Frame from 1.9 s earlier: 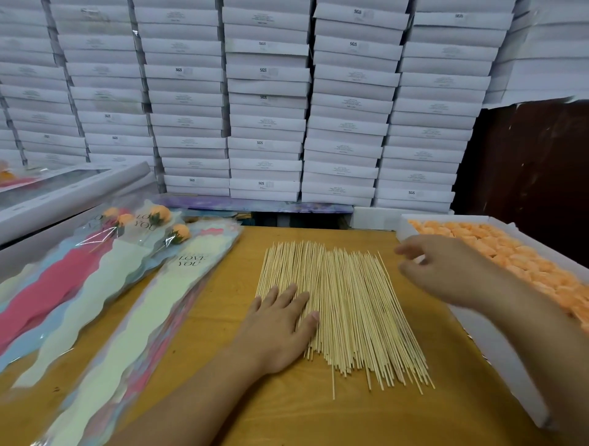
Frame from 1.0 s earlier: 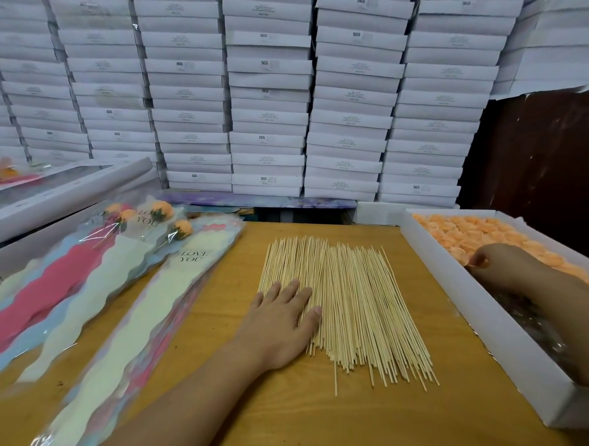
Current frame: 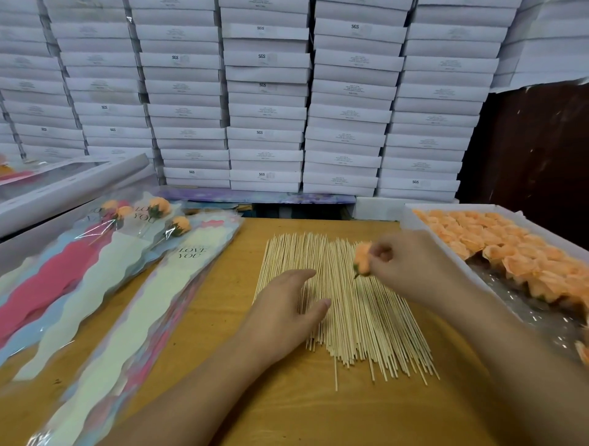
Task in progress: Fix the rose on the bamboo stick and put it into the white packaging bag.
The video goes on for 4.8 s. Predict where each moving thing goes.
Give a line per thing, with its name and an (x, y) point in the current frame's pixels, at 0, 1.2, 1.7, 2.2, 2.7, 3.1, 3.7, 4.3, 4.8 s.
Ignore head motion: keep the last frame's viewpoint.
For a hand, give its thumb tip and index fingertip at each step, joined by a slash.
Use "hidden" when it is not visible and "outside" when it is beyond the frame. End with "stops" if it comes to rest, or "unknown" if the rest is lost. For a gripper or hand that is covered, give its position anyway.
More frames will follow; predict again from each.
orange rose head: (363, 258) (315, 276) (289, 260) (288, 261) (275, 256) (253, 248) stops
thin bamboo stick: hidden hidden hidden hidden (351, 276) (359, 287) (363, 284) (379, 265) (386, 227)
left hand: (330, 297)/(316, 264) (326, 291)/(324, 286) (304, 271)/(297, 284) (301, 270)/(296, 278) (293, 267)/(289, 264) (269, 256)/(271, 257) (264, 254)/(267, 255) (268, 255)/(271, 256) (268, 254)/(274, 255)
right hand: (368, 259)/(368, 269) (352, 255)/(340, 246) (342, 304)/(369, 323) (358, 312)/(379, 319) (360, 299)/(376, 319) (371, 294)/(364, 296) (379, 295)/(357, 285) (375, 257)/(363, 248) (393, 237)/(384, 211)

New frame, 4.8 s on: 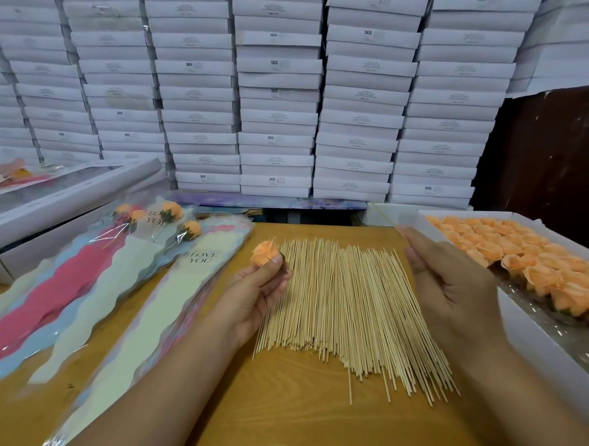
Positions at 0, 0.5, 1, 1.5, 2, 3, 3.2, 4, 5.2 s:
orange rose head: (266, 254) (267, 252) (274, 255) (276, 255) (279, 257) (282, 257) (280, 257) (271, 251) (379, 179)
thin bamboo stick: (405, 235) (414, 330) (410, 324) (411, 324) (411, 329) (375, 321) (372, 318) (367, 324) (373, 317)
left hand: (280, 261)/(286, 262) (281, 259)/(289, 261) (288, 262)/(296, 263) (289, 262)/(296, 263) (293, 265)/(301, 265) (295, 266)/(302, 265) (294, 266)/(302, 265) (283, 256)/(292, 259) (386, 360)/(378, 350)
right hand: (411, 247)/(403, 219) (368, 311)/(336, 291) (370, 307)/(339, 284) (371, 309)/(339, 286) (366, 310)/(336, 289) (345, 311)/(347, 309) (346, 308)/(349, 319) (347, 315)/(346, 329) (367, 277)/(351, 271)

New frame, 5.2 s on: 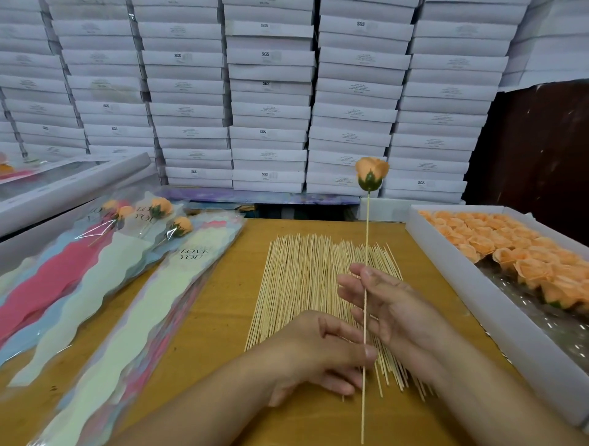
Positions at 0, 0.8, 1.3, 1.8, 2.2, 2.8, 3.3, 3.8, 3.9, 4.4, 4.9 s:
orange rose head: (371, 173) (356, 171) (365, 173) (367, 172) (368, 170) (368, 169) (364, 168) (359, 168) (365, 168) (377, 168) (318, 176)
thin bamboo stick: (365, 313) (353, 300) (357, 298) (359, 297) (359, 295) (360, 295) (359, 297) (362, 298) (365, 297) (380, 290) (347, 318)
white LOVE YOU packaging bag: (144, 315) (144, 315) (144, 315) (164, 306) (166, 309) (165, 328) (172, 326) (299, 361) (315, 371) (352, 393) (333, 419)
left hand: (378, 356)/(370, 345) (359, 336)/(359, 349) (216, 244)/(208, 248) (194, 276)/(189, 280) (207, 264)/(190, 271) (205, 285)/(171, 257) (210, 265)/(200, 257) (309, 289)/(303, 265) (325, 302)/(324, 281) (341, 351)/(350, 332) (313, 275)/(314, 281)
right hand: (359, 272)/(344, 266) (348, 300)/(337, 282) (350, 297)/(342, 281) (351, 293)/(343, 278) (351, 293)/(343, 278) (352, 291)/(344, 277) (350, 293)/(343, 279) (353, 294)/(342, 277) (356, 292)/(343, 278) (371, 287)/(360, 275) (339, 317)/(324, 302)

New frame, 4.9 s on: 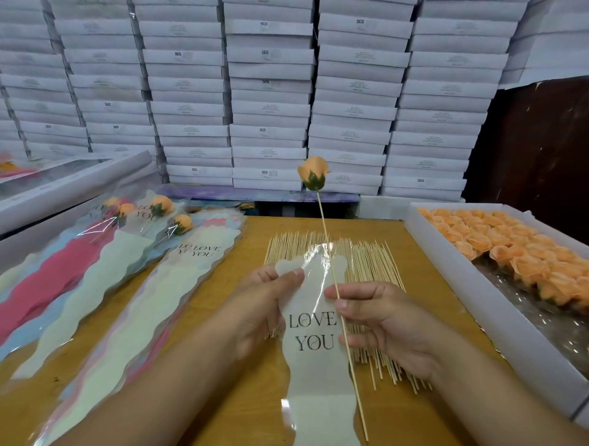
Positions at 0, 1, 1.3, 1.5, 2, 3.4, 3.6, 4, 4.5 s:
orange rose head: (314, 173) (338, 173) (346, 167) (348, 163) (347, 164) (368, 104) (355, 108) (363, 101) (340, 112)
thin bamboo stick: (341, 313) (348, 304) (350, 299) (350, 296) (349, 295) (344, 203) (338, 207) (340, 203) (330, 215)
white LOVE YOU packaging bag: (319, 405) (318, 426) (319, 423) (319, 422) (313, 423) (283, 428) (282, 431) (283, 432) (289, 432)
left hand: (309, 270)/(310, 276) (309, 283)/(317, 284) (311, 283)/(317, 288) (310, 288)/(318, 291) (310, 290)/(314, 295) (328, 317)/(322, 303) (327, 318)/(321, 306) (328, 317)/(321, 305) (326, 311)/(321, 307)
right hand: (333, 311)/(320, 297) (339, 299)/(332, 290) (340, 298)/(333, 288) (341, 295)/(334, 287) (339, 296)/(332, 286) (338, 205)/(337, 196) (330, 211)/(329, 203) (333, 206)/(332, 198) (322, 222)/(319, 214)

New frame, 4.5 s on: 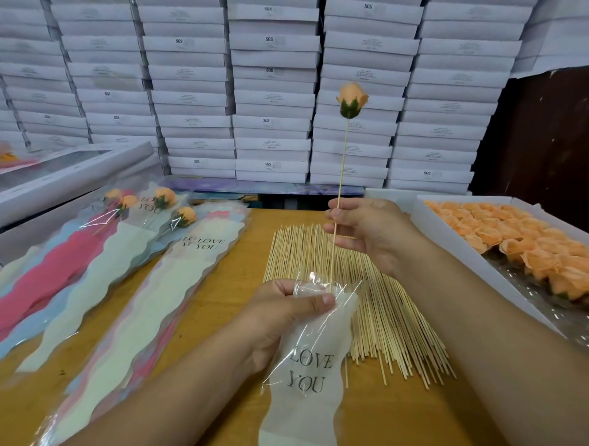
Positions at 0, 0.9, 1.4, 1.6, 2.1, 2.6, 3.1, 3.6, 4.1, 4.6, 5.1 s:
orange rose head: (352, 99) (333, 128) (348, 133) (339, 149) (338, 162) (340, 183) (343, 199) (331, 221) (341, 233) (320, 257) (326, 258)
thin bamboo stick: (339, 207) (326, 244) (334, 249) (329, 269) (326, 304) (326, 324) (328, 337) (325, 355) (325, 361) (321, 379) (321, 380)
white LOVE YOU packaging bag: (300, 428) (312, 422) (312, 425) (310, 427) (311, 427) (309, 429) (308, 430) (306, 427) (302, 428) (310, 431) (308, 429)
left hand: (336, 305)/(330, 301) (334, 292)/(327, 286) (338, 297)/(330, 290) (336, 297)/(330, 290) (337, 296)/(329, 289) (339, 297)/(327, 294) (337, 304)/(325, 297) (333, 295)/(328, 293) (339, 297)/(316, 302) (325, 285)/(330, 284) (328, 303)/(318, 269)
right hand: (330, 215)/(328, 206) (315, 259)/(311, 255) (329, 209)/(327, 212) (323, 229)/(321, 232) (326, 217)/(323, 225) (327, 236)/(322, 244) (329, 226)/(328, 234) (321, 253)/(318, 259) (340, 203)/(334, 199) (314, 241)/(307, 235) (323, 241)/(315, 235)

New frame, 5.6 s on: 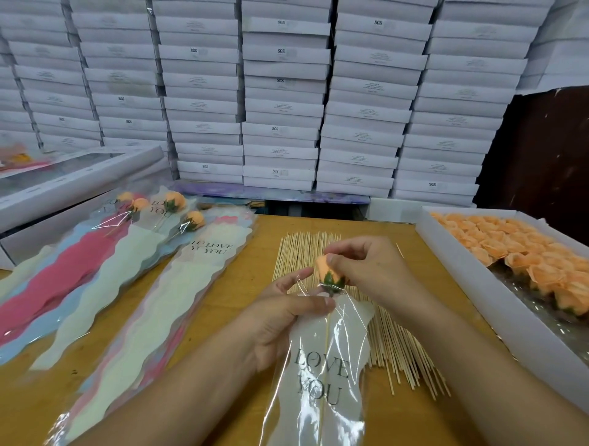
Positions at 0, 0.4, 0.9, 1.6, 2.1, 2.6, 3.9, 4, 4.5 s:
orange rose head: (329, 272) (323, 274) (322, 280) (321, 295) (321, 312) (309, 301) (362, 234) (347, 223) (333, 216)
thin bamboo stick: (324, 391) (320, 390) (310, 390) (308, 397) (310, 406) (314, 398) (353, 281) (345, 276) (340, 275)
white LOVE YOU packaging bag: (315, 434) (314, 433) (307, 429) (308, 429) (311, 431) (324, 424) (344, 345) (340, 336) (346, 332)
left hand: (334, 316)/(321, 273) (332, 300)/(314, 271) (326, 291)/(306, 262) (326, 292)/(311, 260) (329, 297)/(311, 262) (315, 283)/(305, 262) (356, 340)/(359, 328) (352, 325)/(353, 313) (355, 320)/(355, 306)
right hand: (326, 256)/(321, 250) (318, 258)/(315, 252) (329, 236)/(311, 258) (343, 231)/(318, 248) (337, 229)/(311, 249) (332, 277)/(328, 290) (360, 270)/(353, 270) (353, 278)/(345, 278) (341, 301)/(333, 296)

